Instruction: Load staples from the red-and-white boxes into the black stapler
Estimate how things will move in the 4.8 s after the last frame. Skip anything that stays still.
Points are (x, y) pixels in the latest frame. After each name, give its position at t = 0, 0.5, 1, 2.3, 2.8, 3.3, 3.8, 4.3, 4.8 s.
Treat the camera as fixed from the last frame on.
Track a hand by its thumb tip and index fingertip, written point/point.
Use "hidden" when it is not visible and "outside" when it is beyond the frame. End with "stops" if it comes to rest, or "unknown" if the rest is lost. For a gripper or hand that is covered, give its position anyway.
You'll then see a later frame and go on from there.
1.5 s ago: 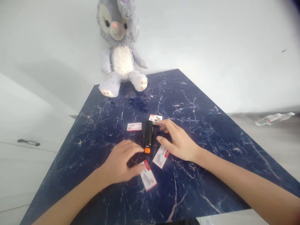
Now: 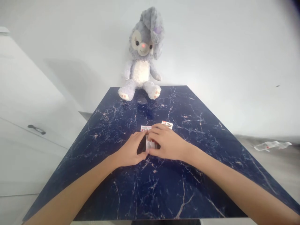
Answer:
black stapler with orange button: (163, 139) (163, 139) (163, 139) (163, 139) (163, 139) (163, 139) (163, 139) (171, 137) (205, 115)
white staple box with red border: (146, 128) (146, 128) (146, 128) (154, 142) (154, 143) (154, 143) (155, 142) (164, 141) (201, 117)
small white box with black picture: (167, 125) (167, 126) (170, 128) (170, 123) (151, 121) (153, 129) (155, 129) (162, 129) (198, 110)
left hand: (147, 151)/(151, 132) (156, 156)/(155, 129) (148, 134)/(151, 123) (155, 156)/(153, 126) (151, 143)/(149, 125) (154, 156)/(152, 124) (155, 154)/(151, 124) (162, 152)/(158, 125) (201, 126)/(196, 106)
right hand: (150, 146)/(152, 142) (171, 132)/(164, 123) (171, 134)/(168, 127) (169, 126)/(170, 121) (150, 127)/(152, 122) (163, 114)/(157, 117) (168, 124)/(163, 125) (172, 135)/(170, 136) (207, 111)/(203, 110)

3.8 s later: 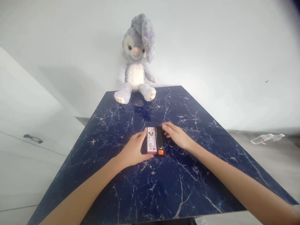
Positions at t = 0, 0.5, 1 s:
black stapler with orange button: (160, 141) (166, 138) (198, 114)
white staple box with red border: (151, 144) (160, 143) (195, 116)
small white box with black picture: (151, 132) (158, 131) (192, 110)
left hand: (153, 156)/(147, 127) (159, 154)/(154, 127) (196, 125)/(190, 106)
right hand: (163, 126)/(159, 127) (167, 137)/(165, 137) (200, 111)/(197, 110)

